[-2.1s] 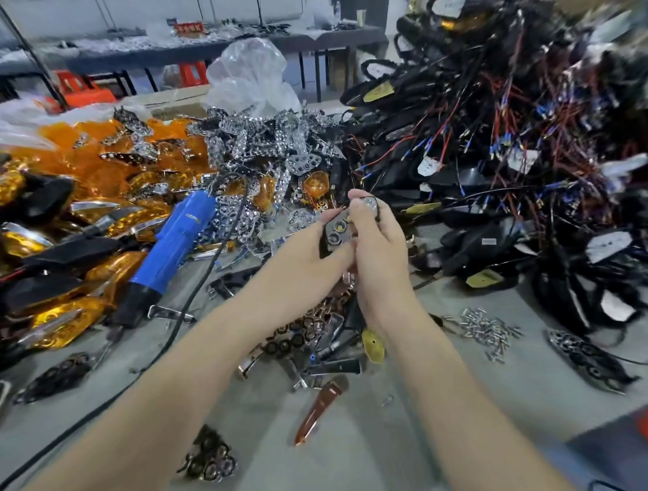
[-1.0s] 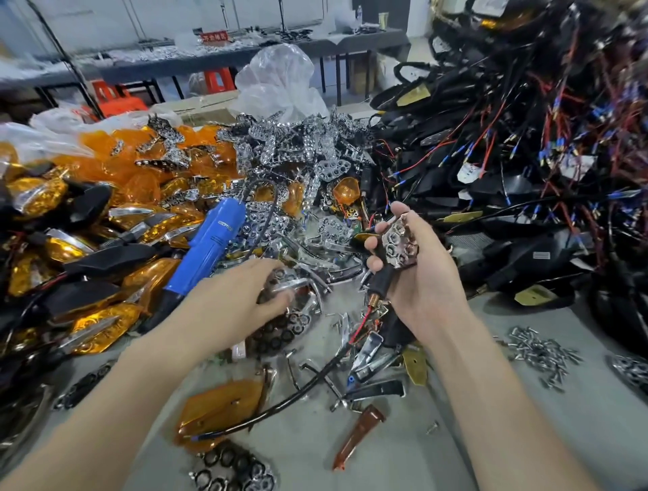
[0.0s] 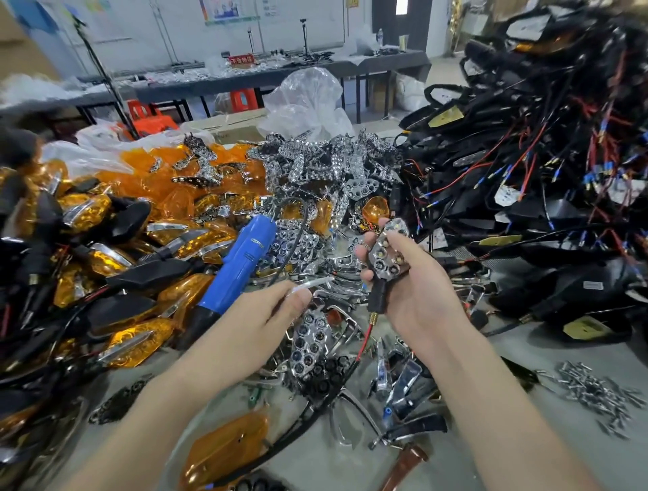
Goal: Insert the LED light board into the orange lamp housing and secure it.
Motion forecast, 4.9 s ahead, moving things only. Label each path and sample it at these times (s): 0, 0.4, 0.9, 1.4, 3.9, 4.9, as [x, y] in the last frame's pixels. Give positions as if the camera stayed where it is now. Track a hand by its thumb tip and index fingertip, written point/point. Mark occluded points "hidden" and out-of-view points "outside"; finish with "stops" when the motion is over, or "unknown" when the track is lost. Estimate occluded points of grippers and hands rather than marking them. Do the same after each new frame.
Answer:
black wired lamp housing with LED board: [388, 253] [393, 260] [397, 247] [403, 247] [359, 308] [372, 310]
orange lamp lens: [376, 211] [376, 211] [376, 211] [376, 211] hidden [421, 244]
chrome reflector plate with holes: [309, 341] [309, 341] [317, 327] [304, 315] hidden hidden
left hand: [306, 290]/[290, 317] [320, 301]/[329, 282] [332, 332]/[329, 287] [307, 316]/[310, 272] [424, 187]/[426, 194] [408, 273]/[414, 261]
right hand: [381, 232]/[374, 230] [386, 246]/[381, 241] [393, 230]/[392, 233] [394, 244]/[380, 233] [366, 289]/[369, 276] [434, 237]/[428, 227]

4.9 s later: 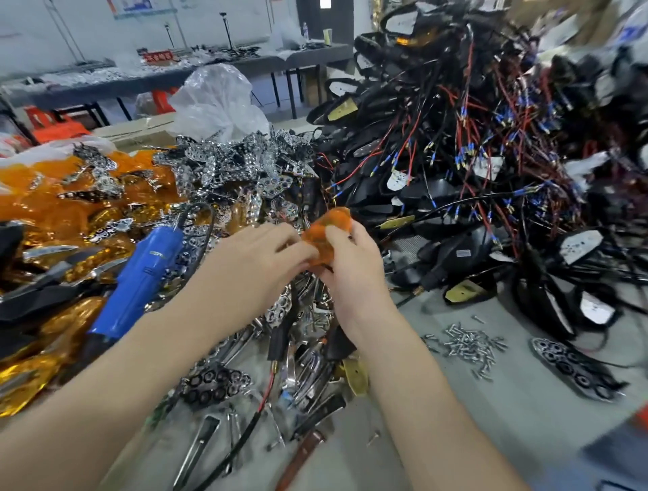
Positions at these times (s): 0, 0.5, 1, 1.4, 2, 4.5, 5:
orange lamp lens: [327, 234] [339, 238] [312, 221] [274, 231] [252, 253] hidden [214, 219]
chrome trim strip: [320, 415] [329, 409] [321, 386] [205, 237] [211, 238] [251, 232] [232, 224]
left hand: [301, 265]/[308, 252] [333, 425]/[341, 382] [307, 382]/[310, 372] [206, 231]/[206, 209] [181, 225]/[203, 236] [237, 240]/[248, 216] [231, 240]/[228, 207]
right hand: [326, 227]/[322, 218] [338, 219]/[323, 230] [305, 199]/[286, 212] [272, 226]/[257, 217] [242, 219]/[232, 232] unknown

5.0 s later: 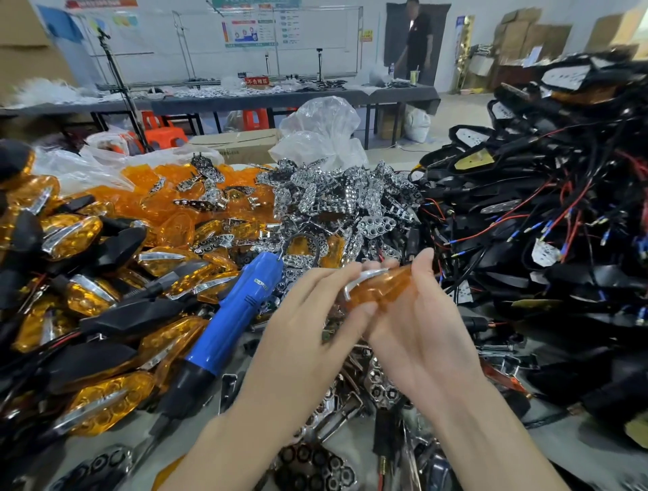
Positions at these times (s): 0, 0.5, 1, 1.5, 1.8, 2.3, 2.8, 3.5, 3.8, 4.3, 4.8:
black wired lamp housing with LED board: [383, 385] [383, 385] [383, 385] [383, 385] [383, 385] [383, 385] [383, 378] [397, 319] [404, 309] [406, 310] [412, 306]
orange lamp lens: [381, 288] [369, 275] [363, 280] [362, 281] [360, 281] [358, 292] [342, 348] [334, 283] [349, 273] [349, 284] [367, 307]
chrome trim strip: [364, 278] [351, 266] hidden hidden hidden hidden [329, 354] [332, 326] [334, 313] [336, 291] [356, 308]
left hand: [377, 307]/[375, 264] [360, 286]/[356, 255] [340, 282]/[352, 268] [332, 284]/[346, 266] [338, 283]/[343, 277] [340, 301]/[334, 296] [351, 352]/[339, 340] [334, 305]/[335, 275] [352, 298]/[349, 263] [363, 321]/[364, 273] [381, 336]/[376, 276]

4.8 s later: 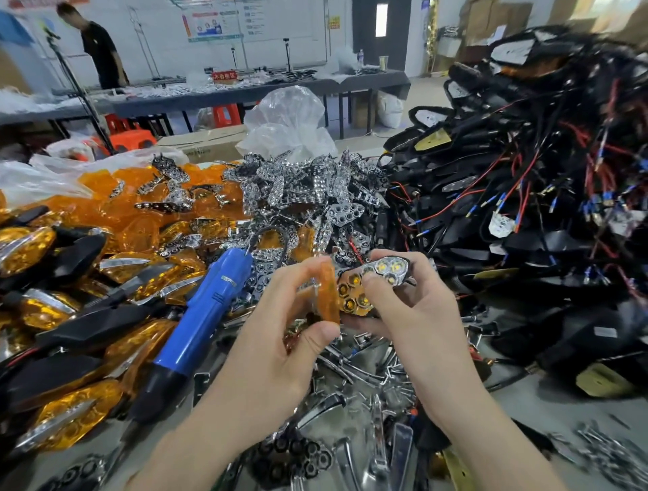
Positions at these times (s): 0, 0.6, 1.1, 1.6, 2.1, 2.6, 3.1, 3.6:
black wired lamp housing with LED board: [370, 286] [355, 293] [348, 299] [333, 284] [321, 285] [331, 300] [301, 307] [305, 292]
orange lamp lens: [324, 292] [338, 302] [338, 297] [338, 297] [327, 299] [341, 292] [312, 295] [319, 279]
chrome trim strip: [313, 294] hidden hidden [335, 318] [335, 309] [335, 300] [307, 285] [304, 273]
left hand: [339, 318]/[331, 260] [334, 327]/[338, 277] [318, 333]/[334, 273] [328, 306]/[338, 269] [332, 297]/[346, 273] [362, 329]/[355, 260] [333, 313]/[339, 274] [324, 305]/[314, 260]
right hand: [365, 278]/[369, 263] [360, 284]/[339, 271] [324, 300]/[326, 275] [345, 304]/[323, 277] [337, 299]/[316, 270] [346, 276]/[335, 257] [345, 269]/[320, 276] [342, 301]/[334, 265]

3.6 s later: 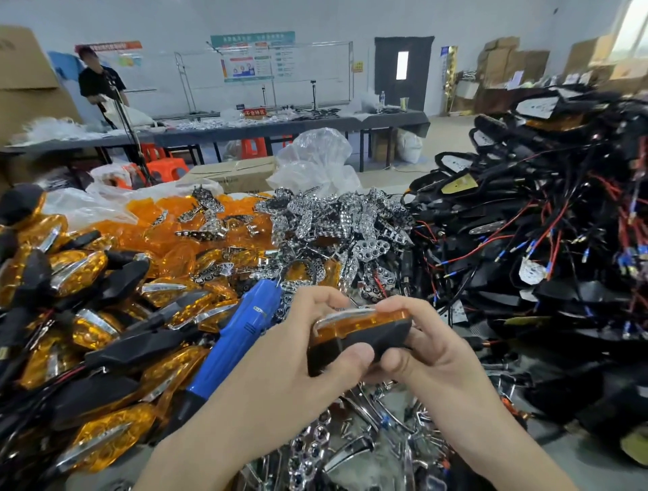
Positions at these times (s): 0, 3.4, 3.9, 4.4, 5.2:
black wired lamp housing with LED board: [359, 341] [365, 329] [362, 333] [405, 324] [408, 329]
orange lamp lens: [359, 323] [362, 308] [358, 302] [401, 313] [416, 314]
chrome trim strip: [344, 316] hidden hidden hidden [409, 307]
right hand: [384, 348]/[372, 309] [380, 327]/[363, 307] [372, 342]/[363, 304] [386, 319]/[377, 290] [428, 294]/[419, 287]

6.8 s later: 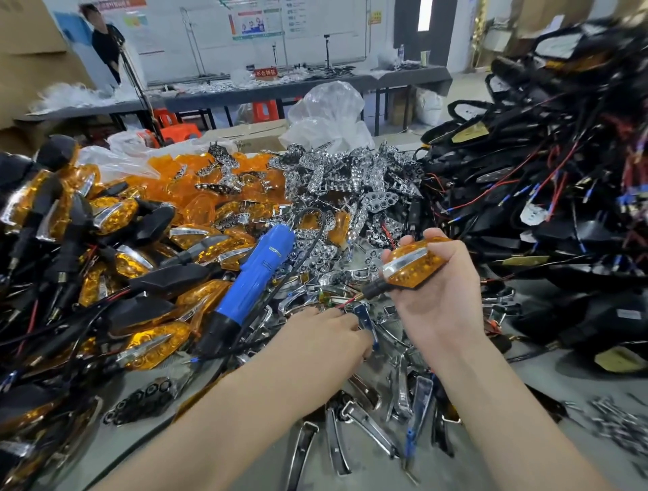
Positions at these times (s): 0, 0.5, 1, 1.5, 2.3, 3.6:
black wired lamp housing with LED board: [411, 271] [411, 272] [401, 269] [401, 267] [393, 272] [410, 272]
orange lamp lens: [414, 265] [412, 267] [401, 262] [400, 260] [396, 265] [425, 272]
chrome trim strip: [406, 261] [405, 263] [391, 260] [392, 257] [396, 272] hidden
left hand: [367, 338]/[378, 330] [372, 349]/[375, 344] [375, 255]/[391, 246] [374, 255]/[390, 241] [353, 257]/[367, 243] [391, 249]/[407, 237]
right hand: [419, 247]/[423, 232] [419, 253]/[420, 234] [403, 249]/[401, 234] [418, 225]/[398, 231] [425, 232]/[391, 228] [428, 240]/[388, 251]

